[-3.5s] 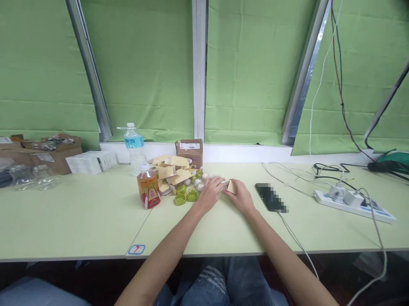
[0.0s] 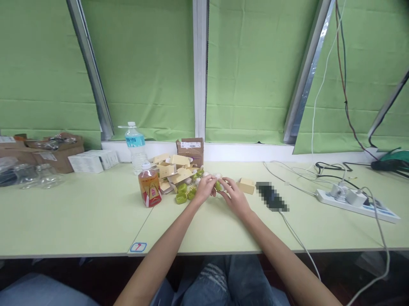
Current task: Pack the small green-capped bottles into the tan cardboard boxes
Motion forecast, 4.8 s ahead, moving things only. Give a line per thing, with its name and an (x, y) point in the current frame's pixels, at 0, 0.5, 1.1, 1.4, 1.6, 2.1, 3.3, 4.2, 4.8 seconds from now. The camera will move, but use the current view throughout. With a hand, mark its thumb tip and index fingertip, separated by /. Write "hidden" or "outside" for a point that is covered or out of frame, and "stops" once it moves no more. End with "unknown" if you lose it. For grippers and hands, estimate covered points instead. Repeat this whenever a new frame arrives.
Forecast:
translucent green plastic case: (218, 185) (221, 182) (221, 184) (220, 180) (212, 174) (213, 175) (226, 184) (224, 187) (223, 189)
left hand: (219, 178)/(218, 181) (226, 183)/(228, 176) (223, 183)/(228, 179) (226, 181)/(225, 175) (219, 175)/(216, 171) (220, 176)/(215, 171) (223, 180)/(223, 184) (224, 181)/(219, 187) (225, 181)/(216, 187)
right hand: (221, 191)/(217, 178) (225, 188)/(223, 175) (225, 187)/(221, 177) (226, 186)/(224, 178) (226, 186)/(225, 178) (224, 194)/(218, 180) (224, 189)/(225, 179) (223, 191)/(222, 182) (224, 192)/(221, 186)

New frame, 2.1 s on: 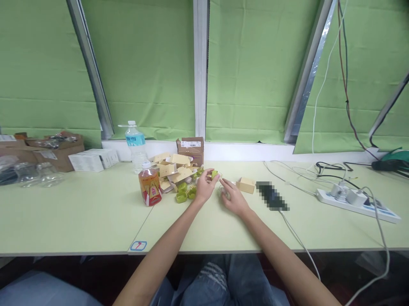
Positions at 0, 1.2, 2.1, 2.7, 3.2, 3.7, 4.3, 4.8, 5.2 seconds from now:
translucent green plastic case: (213, 174) (226, 183) (224, 186) (223, 189) (225, 188) (225, 189) (224, 189) (224, 188) (223, 184)
left hand: (220, 175)/(215, 170) (224, 179)/(223, 183) (225, 180)/(219, 186) (226, 180)/(217, 187) (226, 180)/(219, 187) (226, 182)/(219, 188) (226, 181)/(218, 189) (224, 184)/(216, 188) (224, 177)/(219, 184)

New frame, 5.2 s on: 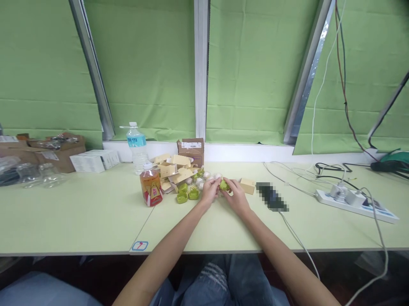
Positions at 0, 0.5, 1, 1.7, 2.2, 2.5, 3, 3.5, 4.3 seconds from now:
small tan cardboard box: (247, 186) (247, 186) (247, 186) (247, 186) (247, 186) (247, 186) (247, 186) (244, 184) (226, 185)
translucent green plastic case: (224, 184) (225, 185) (225, 185) (226, 186) (191, 169) (200, 175) (218, 189) (224, 196) hidden
left hand: (224, 178)/(219, 185) (225, 183)/(223, 187) (225, 180)/(222, 188) (227, 181)/(223, 187) (190, 163)/(189, 169) (207, 175)/(201, 174) (221, 193)/(223, 186) (225, 201)/(224, 197) (229, 192)/(226, 175)
right hand: (223, 189)/(222, 178) (223, 190)/(224, 180) (224, 189)/(223, 179) (221, 190)/(222, 176) (225, 187)/(221, 186) (222, 190)/(219, 187) (224, 192)/(223, 183) (245, 184)/(244, 178) (225, 189)/(220, 178)

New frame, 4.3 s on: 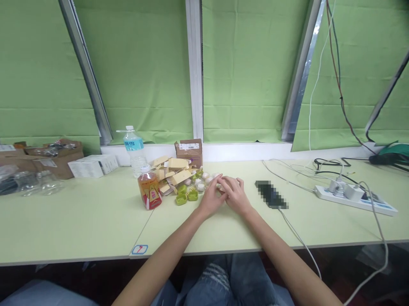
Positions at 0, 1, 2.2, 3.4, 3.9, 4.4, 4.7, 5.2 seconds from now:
small tan cardboard box: (224, 185) (225, 185) (222, 189) (223, 184) (223, 184) (223, 182) (226, 176) (223, 184)
left hand: (227, 192)/(225, 175) (223, 189)/(225, 178) (218, 189)/(221, 184) (222, 187)/(223, 187) (221, 184)/(219, 175) (216, 178)/(211, 179) (215, 176)/(211, 175) (222, 183)/(220, 184)
right hand: (224, 189)/(218, 179) (228, 188)/(223, 178) (226, 190)/(219, 181) (227, 188)/(224, 177) (230, 190)/(224, 175) (230, 186)/(222, 181) (234, 180)/(231, 182) (226, 183)/(224, 184)

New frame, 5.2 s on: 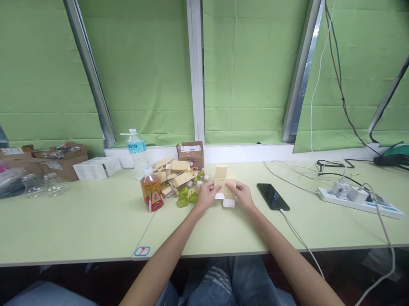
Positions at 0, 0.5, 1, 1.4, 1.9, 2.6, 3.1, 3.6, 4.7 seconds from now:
small tan cardboard box: (224, 186) (217, 172) (181, 164) (181, 160) stops
left hand: (223, 185)/(222, 186) (213, 175)/(215, 172) (195, 162)/(192, 155) (222, 196)/(231, 192) (214, 190)/(217, 190) (218, 195)/(215, 195) (213, 191)/(214, 188) (210, 187)/(213, 185) (219, 193)/(217, 185)
right hand: (227, 184)/(225, 185) (226, 185)/(223, 187) (221, 190)/(221, 200) (223, 192)/(226, 203) (231, 190)/(232, 183) (231, 190)/(232, 182) (227, 194)/(224, 183) (213, 203)/(210, 198) (226, 197)/(223, 201)

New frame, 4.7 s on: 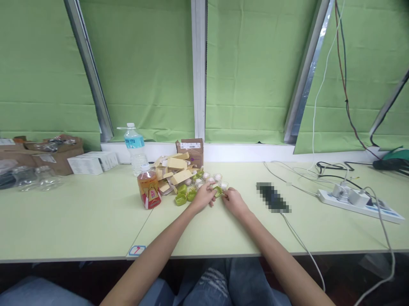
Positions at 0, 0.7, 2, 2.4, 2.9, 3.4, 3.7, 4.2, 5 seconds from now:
left hand: (218, 192)/(216, 183) (224, 200)/(219, 191) (222, 201)/(220, 194) (223, 200)/(222, 194) (222, 200)/(221, 191) stops
right hand: (226, 196)/(222, 201) (222, 194)/(217, 198) (222, 196)/(218, 198) (223, 195)/(220, 199) (223, 196)/(219, 196) (223, 197)/(221, 195) (223, 197)/(221, 197) (225, 189)/(223, 192) (221, 193)/(217, 198)

